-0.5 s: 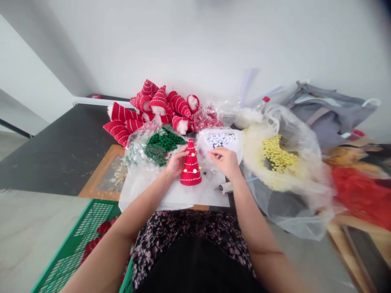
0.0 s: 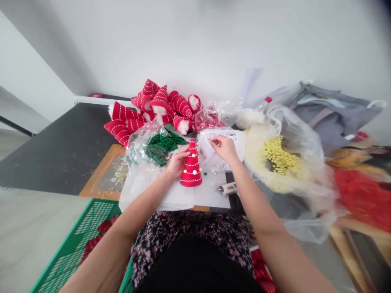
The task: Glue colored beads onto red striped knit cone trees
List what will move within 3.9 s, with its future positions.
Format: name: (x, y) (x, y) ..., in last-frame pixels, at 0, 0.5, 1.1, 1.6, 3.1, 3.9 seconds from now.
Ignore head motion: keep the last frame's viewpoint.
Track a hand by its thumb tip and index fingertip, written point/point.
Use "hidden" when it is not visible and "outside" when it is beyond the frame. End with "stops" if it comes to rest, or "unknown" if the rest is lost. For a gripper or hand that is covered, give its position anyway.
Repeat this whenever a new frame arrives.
red striped knit cone tree: (191, 168) (179, 175) stops
white bead: (195, 173) (181, 178) stops
green bead: hidden hidden (189, 159) (183, 168) (176, 163) (175, 163)
left hand: (191, 154)/(196, 146) (175, 158)/(180, 150) (175, 163)/(176, 155) (175, 163)/(177, 154) (173, 163)/(172, 155) (172, 163)/(171, 155)

